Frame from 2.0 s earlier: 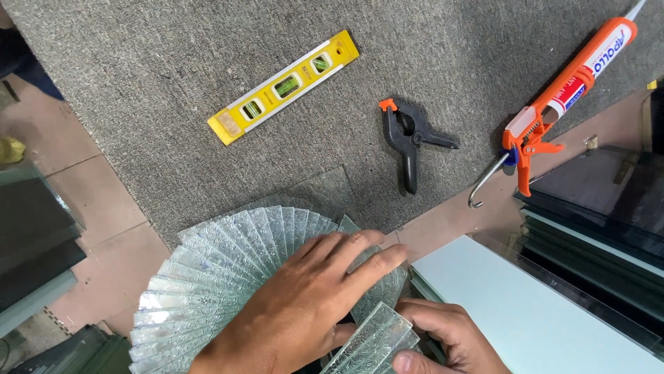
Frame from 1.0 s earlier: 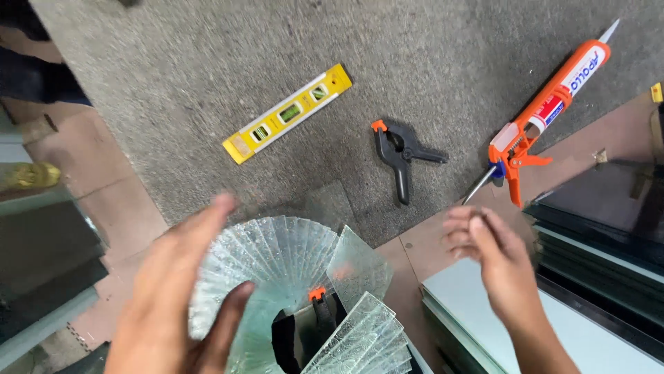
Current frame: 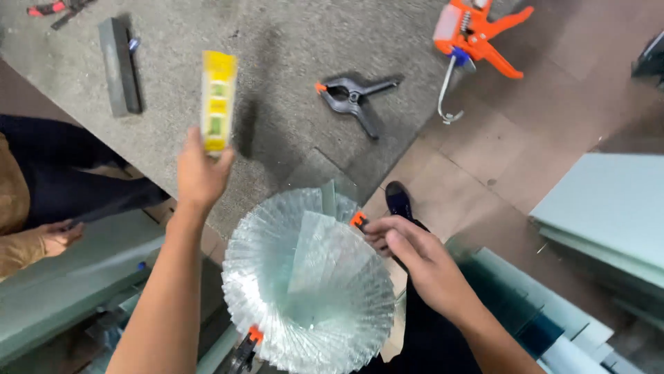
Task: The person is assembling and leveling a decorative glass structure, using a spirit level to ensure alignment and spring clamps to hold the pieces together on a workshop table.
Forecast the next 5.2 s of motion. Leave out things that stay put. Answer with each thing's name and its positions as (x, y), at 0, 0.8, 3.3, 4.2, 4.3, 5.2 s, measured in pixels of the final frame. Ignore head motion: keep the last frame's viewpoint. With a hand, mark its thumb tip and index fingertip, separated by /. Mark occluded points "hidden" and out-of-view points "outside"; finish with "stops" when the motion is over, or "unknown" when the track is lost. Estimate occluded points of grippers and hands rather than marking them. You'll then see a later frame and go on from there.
yellow spirit level: (217, 107) (293, 281) (303, 243) (276, 240) (274, 240) (277, 250)
left hand: (231, 150)/(211, 142) (288, 326)/(277, 318) unknown
right hand: (390, 229)/(365, 229) (371, 240)/(352, 234) (352, 134)/(330, 125) (316, 187)/(288, 183) (314, 186)/(284, 179) (309, 191)/(289, 186)

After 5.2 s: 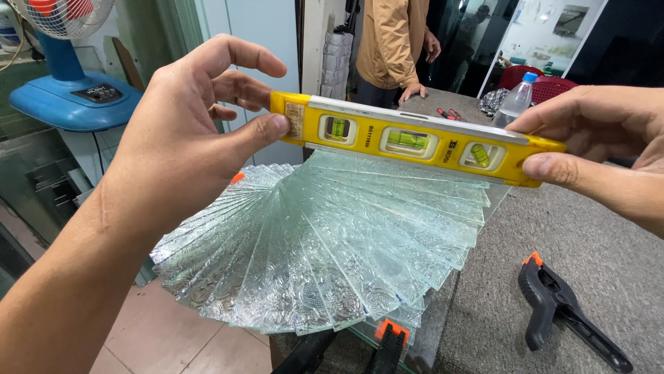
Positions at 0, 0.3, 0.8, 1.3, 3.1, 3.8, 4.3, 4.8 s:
rectangular textured glass pane: (495, 199) (495, 199) (495, 199) (495, 199) (495, 199) (465, 244) (469, 248) (467, 251)
fanned stack of glass strips: (399, 180) (399, 180) (399, 180) (399, 180) (399, 180) (399, 180) (421, 181) (422, 180)
right hand: (518, 159)/(509, 140) (519, 164)/(510, 140) (523, 161)/(513, 136) (521, 160)/(512, 139) (497, 225)/(463, 176) (497, 242)/(457, 201) (475, 232)/(454, 222) (480, 230)/(457, 220)

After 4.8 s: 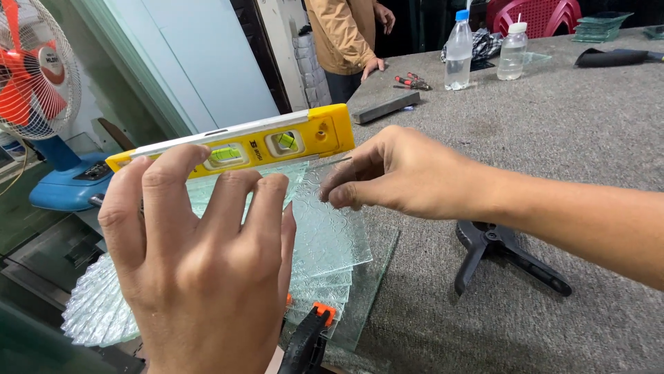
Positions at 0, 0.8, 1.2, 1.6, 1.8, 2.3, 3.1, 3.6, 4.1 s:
yellow spirit level: (230, 151) (227, 155) (224, 160) (224, 160) (222, 163) (222, 165) (304, 229) stops
rectangular textured glass pane: (328, 223) (422, 151) (448, 157) (448, 157) (448, 157) hidden hidden hidden hidden
fanned stack of glass strips: (244, 178) (238, 184) (232, 188) (228, 195) (220, 198) (210, 205) (258, 163) (263, 149) (242, 173)
left hand: (253, 177)/(261, 205) (244, 178)/(257, 211) (237, 163)/(263, 212) (245, 173)/(260, 206) (230, 180)/(255, 213) (211, 179)/(234, 210) (191, 307)/(101, 186) (53, 245)/(59, 221) (81, 212)/(115, 191)
right hand: (331, 201)/(320, 198) (429, 110)/(426, 120) (493, 93)/(516, 87) (400, 48)/(388, 27) (341, 131)/(324, 63) (283, 229)/(288, 179) (311, 146)/(315, 135) (323, 141)/(322, 124) (296, 165)/(288, 151)

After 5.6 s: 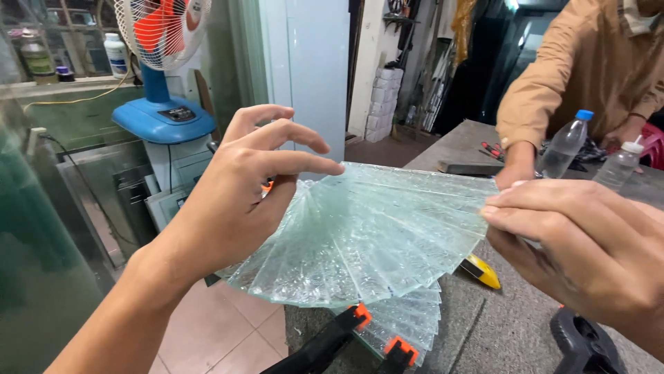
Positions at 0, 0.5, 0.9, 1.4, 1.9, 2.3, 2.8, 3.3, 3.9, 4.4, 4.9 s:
fanned stack of glass strips: (415, 190) (425, 189) (428, 189) (435, 189) (435, 193) (434, 195) (433, 195) (425, 197) (421, 196) (430, 193) (439, 197)
left hand: (282, 173)/(339, 177) (285, 176)/(344, 176) (281, 176)/(344, 180) (278, 177)/(345, 179) (278, 176)/(347, 178) (279, 177)/(348, 179) (281, 176)/(349, 179) (306, 193)/(346, 179) (316, 201)/(345, 185) stops
right hand: (482, 218)/(493, 212) (488, 225)/(495, 213) (487, 224)/(492, 225) (469, 260)/(472, 231) (467, 257)/(471, 247) (465, 263)/(473, 250) (463, 268)/(473, 252) (460, 269)/(472, 248) (460, 274)/(471, 252) (469, 268)/(475, 252) (478, 254)/(504, 226)

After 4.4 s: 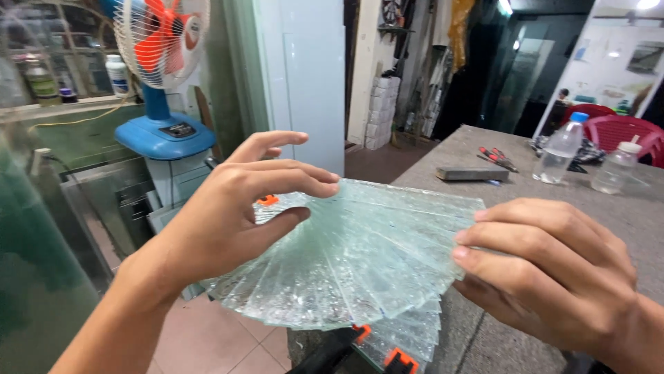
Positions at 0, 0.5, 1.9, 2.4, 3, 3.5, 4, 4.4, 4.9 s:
yellow spirit level: (479, 275) (479, 275) (495, 176) (410, 163) (398, 182) (403, 187) stops
fanned stack of glass strips: (409, 205) (420, 208) (415, 219) (415, 219) (415, 219) (415, 219) (415, 219) (415, 225) (414, 225)
left hand: (305, 212)/(334, 199) (306, 215)/(335, 197) (345, 282)/(374, 231) (392, 364)/(392, 254) (397, 355)/(398, 252) (397, 356)/(401, 251) (393, 351)/(400, 248) stops
right hand: (456, 275)/(462, 259) (467, 261)/(490, 233) (495, 178)/(487, 178) (422, 162)/(426, 166) (404, 175)/(409, 180) (526, 111)/(503, 116) (488, 247)/(499, 221) (487, 233)/(497, 228) (488, 235)/(497, 230)

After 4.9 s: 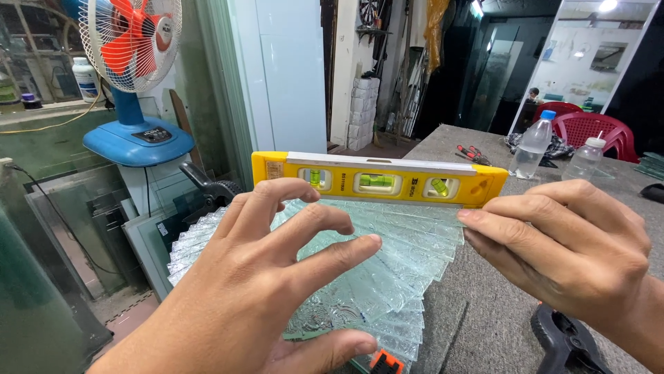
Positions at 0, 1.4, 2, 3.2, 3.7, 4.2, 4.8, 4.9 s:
left hand: (372, 340)/(378, 245) (353, 333)/(351, 228) (345, 317)/(346, 234) (351, 319)/(347, 240) (348, 321)/(348, 240) (344, 321)/(345, 243) (343, 314)/(349, 243) (341, 310)/(349, 242)
right hand: (463, 225)/(472, 220) (464, 229)/(473, 220) (462, 230)/(471, 221) (439, 291)/(437, 264) (439, 298)/(449, 258) (538, 316)/(535, 249) (624, 369)/outside outside/(643, 363)

